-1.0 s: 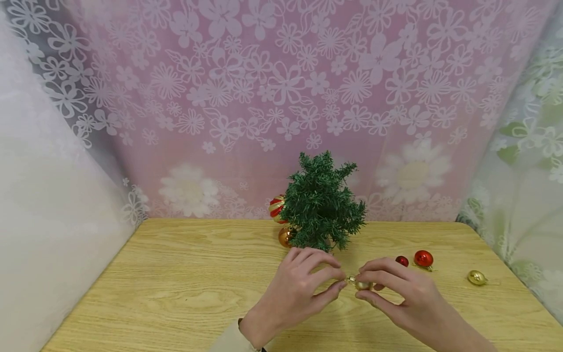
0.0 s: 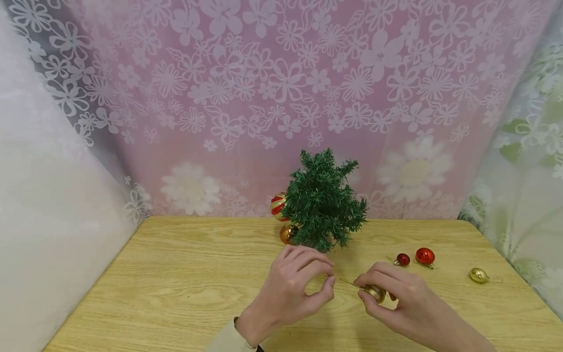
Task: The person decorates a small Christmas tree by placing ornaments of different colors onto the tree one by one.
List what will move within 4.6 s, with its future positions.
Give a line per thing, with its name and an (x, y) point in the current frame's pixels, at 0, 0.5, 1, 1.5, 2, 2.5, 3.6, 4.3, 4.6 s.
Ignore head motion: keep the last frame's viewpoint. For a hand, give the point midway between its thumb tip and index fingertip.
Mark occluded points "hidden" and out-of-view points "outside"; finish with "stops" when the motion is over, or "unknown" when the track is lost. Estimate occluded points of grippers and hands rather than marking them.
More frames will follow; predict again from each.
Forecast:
pale gold ball ornament: (374, 292) (378, 293) (376, 292) (377, 293) (373, 288) (336, 290) (328, 259) (325, 234) (329, 215)
left hand: (338, 274) (341, 278) (340, 277) (351, 281) (341, 279) (337, 270) (328, 244) (323, 210) (328, 191)
right hand: (362, 294) (362, 291) (360, 291) (361, 293) (359, 287) (358, 277) (350, 251) (344, 219) (347, 199)

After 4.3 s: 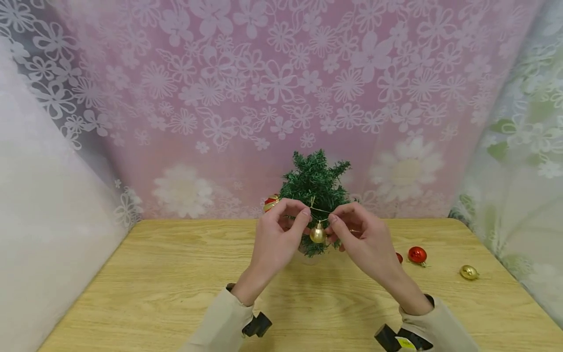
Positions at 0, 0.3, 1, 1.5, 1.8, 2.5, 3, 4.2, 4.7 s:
pale gold ball ornament: (318, 235) (321, 216) (323, 208) (324, 209) (324, 209) (325, 211) (325, 212) hidden hidden
left hand: (315, 211) (320, 192) (324, 184) (327, 189) (326, 188) (338, 180) (336, 182) (306, 185) (301, 184)
right hand: (337, 220) (340, 199) (338, 188) (333, 198) (333, 202) (381, 212) (403, 227) (397, 259) (398, 263)

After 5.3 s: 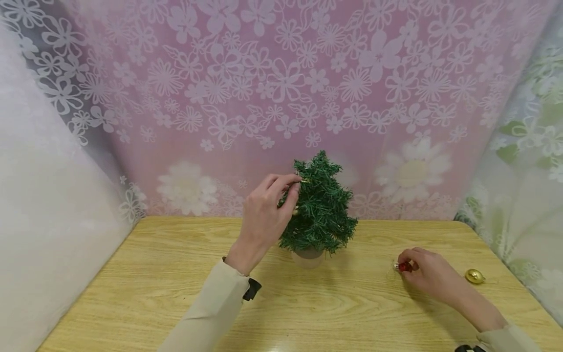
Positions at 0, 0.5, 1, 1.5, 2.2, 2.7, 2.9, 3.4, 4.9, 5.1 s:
small dark red ball ornament: (405, 266) (402, 262) (391, 262) (384, 265) (373, 265) (362, 271) (362, 272) (373, 282) (327, 269) (323, 267)
left hand: (306, 183) (308, 182) (311, 178) (307, 188) (342, 265) (351, 281) (346, 278) (333, 265) (326, 254) (323, 246)
right hand: (404, 270) (401, 265) (393, 267) (384, 268) (376, 275) (364, 280) (364, 282) (363, 288) (349, 258) (346, 250)

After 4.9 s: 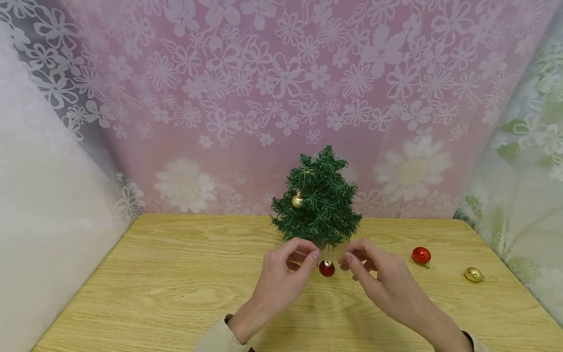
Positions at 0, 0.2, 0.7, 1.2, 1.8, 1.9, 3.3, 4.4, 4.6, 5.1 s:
small dark red ball ornament: (327, 268) (323, 266) (323, 250) (324, 249) (327, 250) (326, 252) (307, 252) (281, 240) (280, 239) (277, 235)
left hand: (326, 252) (324, 245) (320, 226) (319, 218) (323, 227) (324, 228) (305, 231) (286, 215) (285, 213) (283, 210)
right hand: (350, 257) (347, 249) (340, 229) (334, 222) (335, 232) (336, 234) (402, 236) (418, 251) (417, 256) (419, 264)

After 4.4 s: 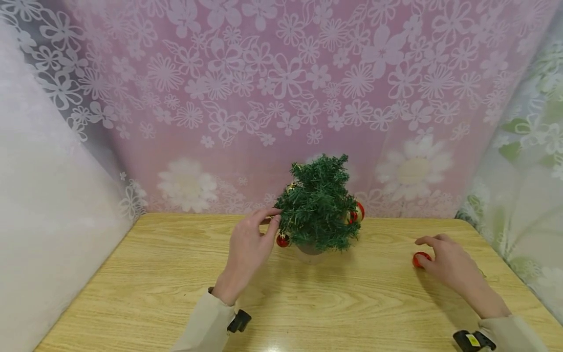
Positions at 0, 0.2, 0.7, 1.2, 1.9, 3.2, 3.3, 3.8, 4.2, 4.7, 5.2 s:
shiny bright red ball ornament: (421, 260) (423, 261) (424, 262) (416, 255) (399, 247) (362, 269) (362, 270) (363, 273) (368, 281) (359, 285) (324, 275)
left hand: (287, 215) (286, 213) (284, 210) (284, 209) (297, 224) (338, 268) (338, 269) (329, 266) (329, 264) (329, 265) (324, 261)
right hand: (420, 251) (419, 255) (420, 263) (415, 256) (401, 251) (370, 273) (369, 274) (367, 275) (361, 277) (344, 274) (338, 261)

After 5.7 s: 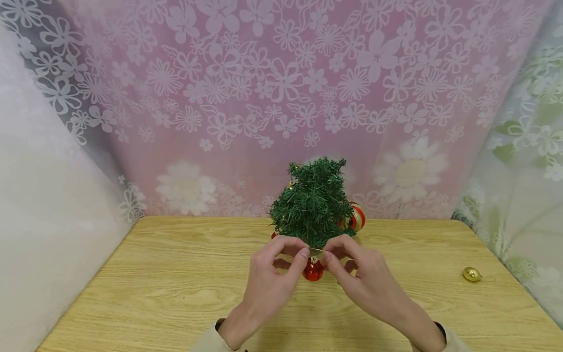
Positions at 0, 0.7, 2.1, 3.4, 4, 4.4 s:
shiny bright red ball ornament: (312, 269) (304, 235) (303, 229) (293, 228) (288, 224) (287, 225)
left hand: (314, 249) (304, 207) (311, 197) (303, 197) (298, 192) (298, 190)
right hand: (329, 255) (319, 214) (358, 218) (446, 254) (461, 267) (465, 274)

